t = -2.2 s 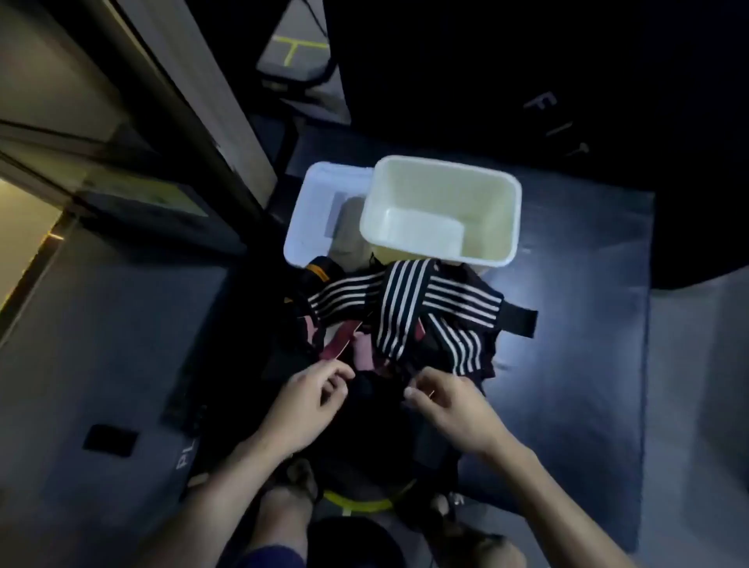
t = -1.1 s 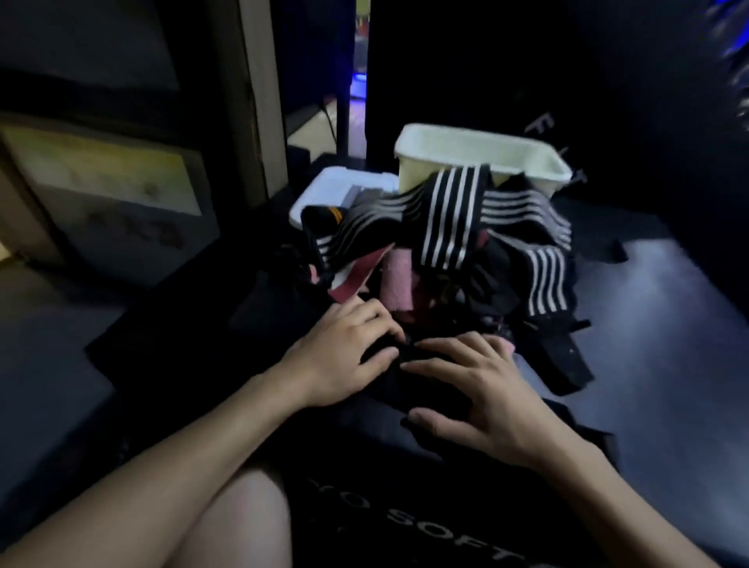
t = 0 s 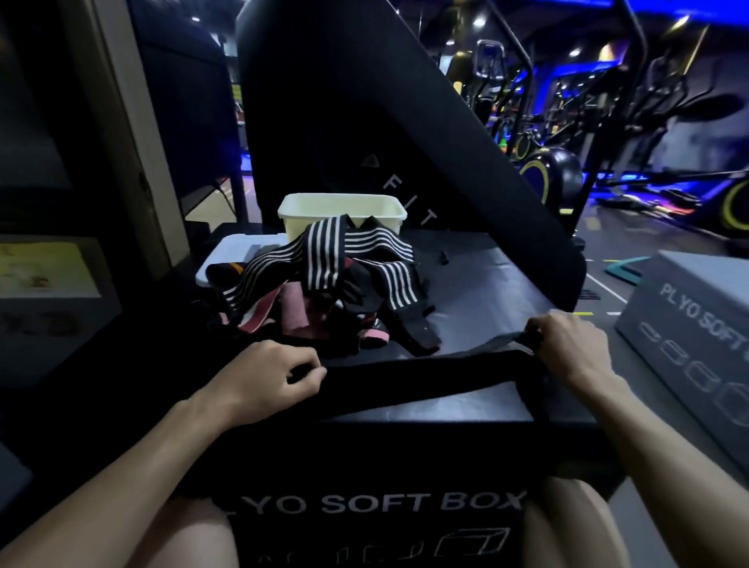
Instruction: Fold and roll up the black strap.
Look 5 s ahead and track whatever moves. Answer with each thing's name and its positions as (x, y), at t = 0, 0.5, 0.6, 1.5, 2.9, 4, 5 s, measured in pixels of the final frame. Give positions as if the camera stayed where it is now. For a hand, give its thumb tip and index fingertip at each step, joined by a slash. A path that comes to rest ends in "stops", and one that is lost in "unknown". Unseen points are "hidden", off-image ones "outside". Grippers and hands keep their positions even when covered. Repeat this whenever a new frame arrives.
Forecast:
black wrist strap: (415, 379) (489, 316) (490, 302) (513, 340) (476, 309) (505, 354) (495, 354)
left hand: (325, 369)/(317, 378) (480, 336)/(470, 323) (499, 336)/(496, 322) (501, 428)/(513, 378) (433, 263)/(443, 265) (496, 328)/(488, 327) (493, 340)/(502, 331)
right hand: (531, 341)/(527, 338) (506, 285)/(488, 269) (506, 282)/(483, 263) (553, 289)/(539, 278) (488, 296)/(493, 293) (520, 354)/(516, 353) (485, 308)/(480, 303)

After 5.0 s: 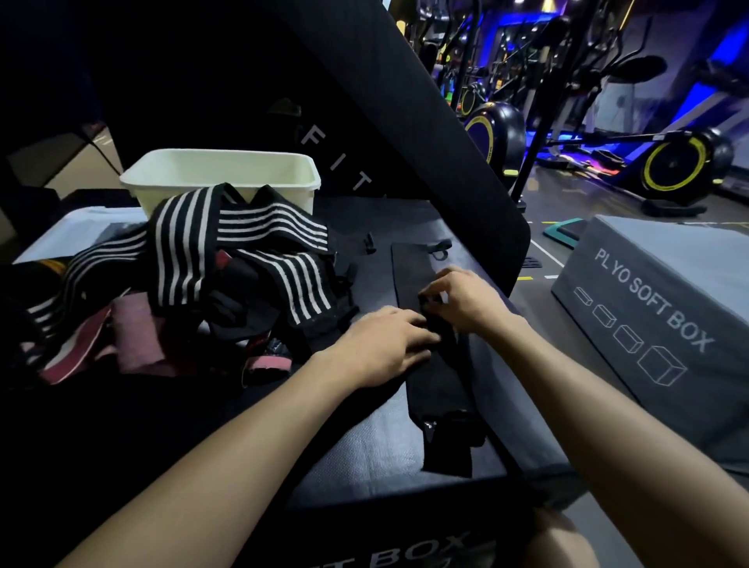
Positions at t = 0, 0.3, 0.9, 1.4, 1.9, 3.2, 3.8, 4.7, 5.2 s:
black wrist strap: (435, 357) (427, 361) (419, 379) stops
black wrist strap: hidden hidden (214, 313) (196, 298) (99, 151) hidden (508, 161) (459, 216) (431, 321)
black strap with white stripes: (281, 252) (281, 252) (253, 244) (234, 232) hidden (291, 267) stops
left hand: (432, 352)/(442, 336) (396, 365)/(408, 362) (202, 348)/(207, 315) (175, 296)/(166, 289) outside/(20, 52) (339, 316)/(376, 311) (382, 285)/(387, 292) (434, 87)/(458, 13) (411, 269)/(446, 248)
right hand: (423, 304)/(418, 296) (407, 309)/(401, 302) (266, 298)/(256, 250) (279, 246)/(260, 215) (268, 247)/(255, 229) unknown

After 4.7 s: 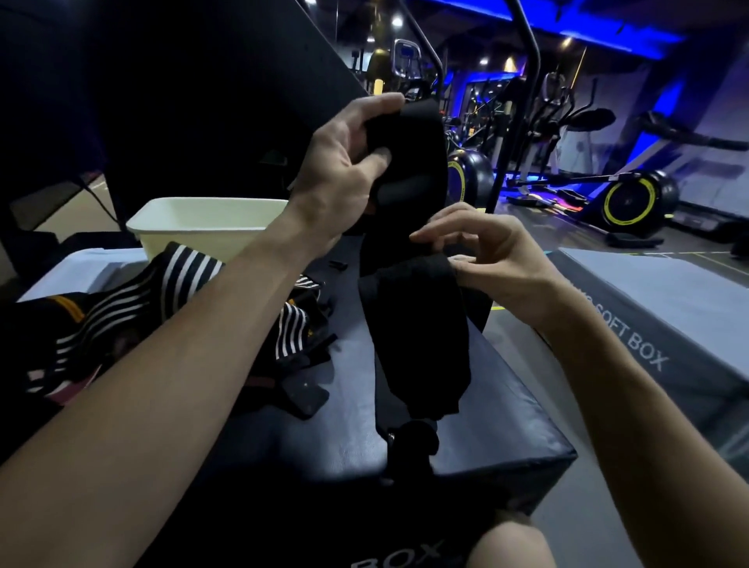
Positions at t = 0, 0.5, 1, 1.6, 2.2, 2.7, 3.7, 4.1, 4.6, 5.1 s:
black wrist strap: (407, 252) (397, 340) (412, 333) (403, 355) (378, 343) (381, 330) (390, 336) (399, 361) (400, 373) (413, 377)
left hand: (384, 158)/(398, 110) (379, 296)/(406, 277) (395, 348)/(394, 328) (388, 345)/(388, 332) (388, 344)/(387, 347) (370, 339)/(393, 334) (385, 376)/(398, 370) (401, 364)/(394, 366) (392, 369)/(385, 384) (407, 424)/(409, 432)
right hand: (431, 271)/(420, 245) (411, 244)/(404, 246) (423, 239)/(419, 230) (418, 252)/(416, 255) (346, 313)/(371, 324) (372, 300)/(376, 313) (399, 324)/(414, 308) (408, 456)/(421, 378) (396, 455)/(394, 411) (467, 422)/(464, 391)

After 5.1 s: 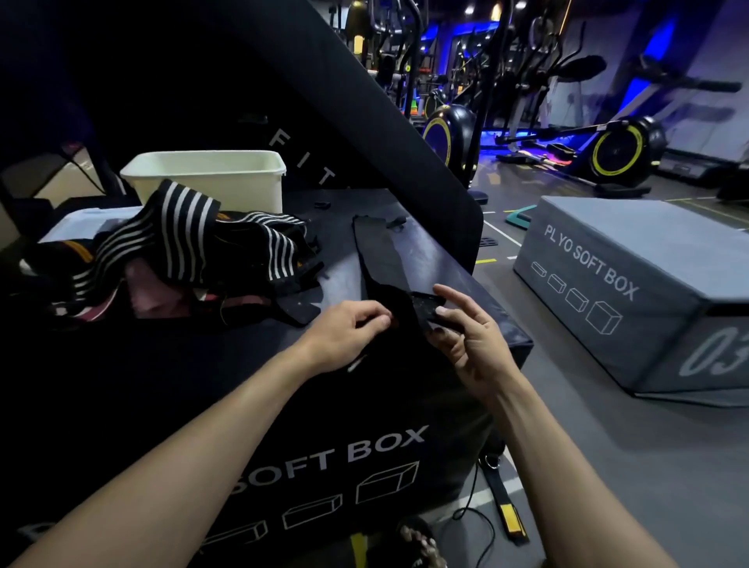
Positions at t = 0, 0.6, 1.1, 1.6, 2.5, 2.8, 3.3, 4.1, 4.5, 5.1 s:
black wrist strap: (389, 281) (377, 284) (372, 285) (369, 283) (371, 280) (377, 278) (383, 286) (382, 271) (377, 277) (375, 277)
left hand: (385, 320)/(388, 328) (382, 359)/(380, 356) (378, 351)/(379, 342) (371, 336)/(368, 333) (377, 339)/(376, 340) (392, 343)/(389, 346) (384, 259)/(383, 248) (388, 324)/(394, 321) (379, 346)/(390, 331) (389, 340)/(390, 335)
right hand: (435, 313)/(432, 289) (397, 330)/(390, 317) (396, 324)/(394, 311) (389, 344)/(387, 337) (382, 347)/(389, 347) (393, 347)/(392, 345) (393, 334)/(397, 342) (401, 333)/(400, 340) (396, 338)/(395, 343) (396, 338)/(390, 337)

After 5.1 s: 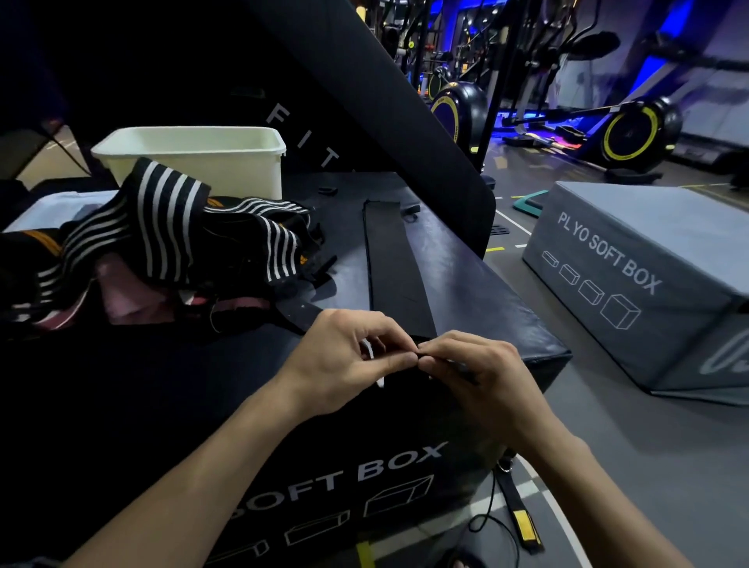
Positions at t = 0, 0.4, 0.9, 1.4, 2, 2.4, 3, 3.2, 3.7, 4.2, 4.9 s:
left hand: (413, 357)/(414, 351) (409, 367)/(411, 367) (406, 375)/(412, 376) (402, 394)/(392, 387) (404, 385)/(397, 381) (402, 366)/(404, 368) (404, 364)/(401, 366) (406, 365)/(403, 363) (394, 361)/(395, 352) (396, 340)/(398, 341) (388, 291)/(365, 317)
right hand: (421, 356)/(412, 352) (415, 371)/(421, 375) (410, 374)/(420, 387) (404, 379)/(422, 395) (416, 393)/(418, 385) (413, 363)/(419, 371) (408, 391)/(409, 371) (411, 381)/(411, 368) (411, 357)/(411, 356) (410, 349)/(420, 347) (408, 355)/(404, 334)

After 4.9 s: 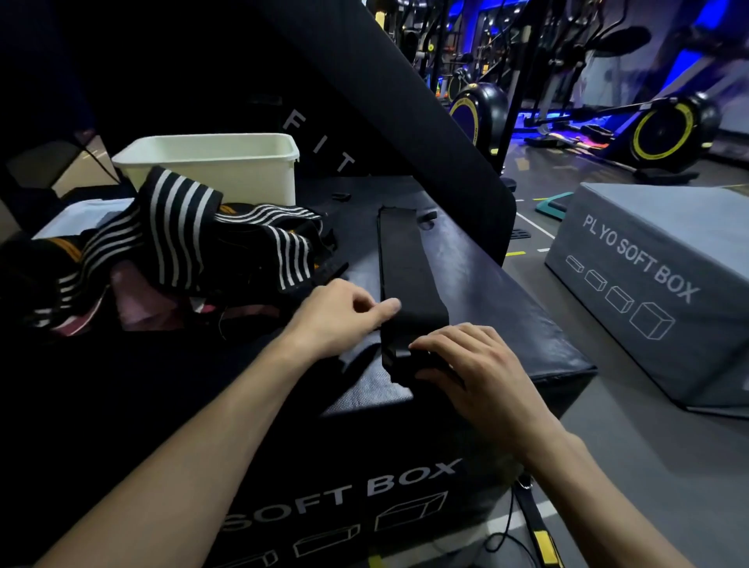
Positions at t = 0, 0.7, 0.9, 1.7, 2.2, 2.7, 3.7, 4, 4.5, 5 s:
black wrist strap: (410, 293) (409, 289) (412, 289) (406, 301) (407, 307) (408, 311) (398, 290) (397, 289) (400, 287) (404, 297)
left hand: (398, 300)/(375, 327) (394, 300)/(376, 308) (396, 305)/(386, 272) (422, 289)/(428, 266) (423, 290)/(434, 270) (433, 288)/(428, 280) (422, 313)/(430, 282) (421, 312)/(430, 283) (420, 305)/(430, 282) (424, 318)/(430, 296)
right hand: (419, 369)/(415, 347) (419, 367)/(414, 350) (418, 366)/(414, 349) (424, 371)/(421, 354) (421, 369)/(420, 352) (415, 373)/(422, 353) (410, 324)/(403, 328) (404, 320)/(418, 329) (407, 344)/(419, 329) (408, 351)/(416, 340)

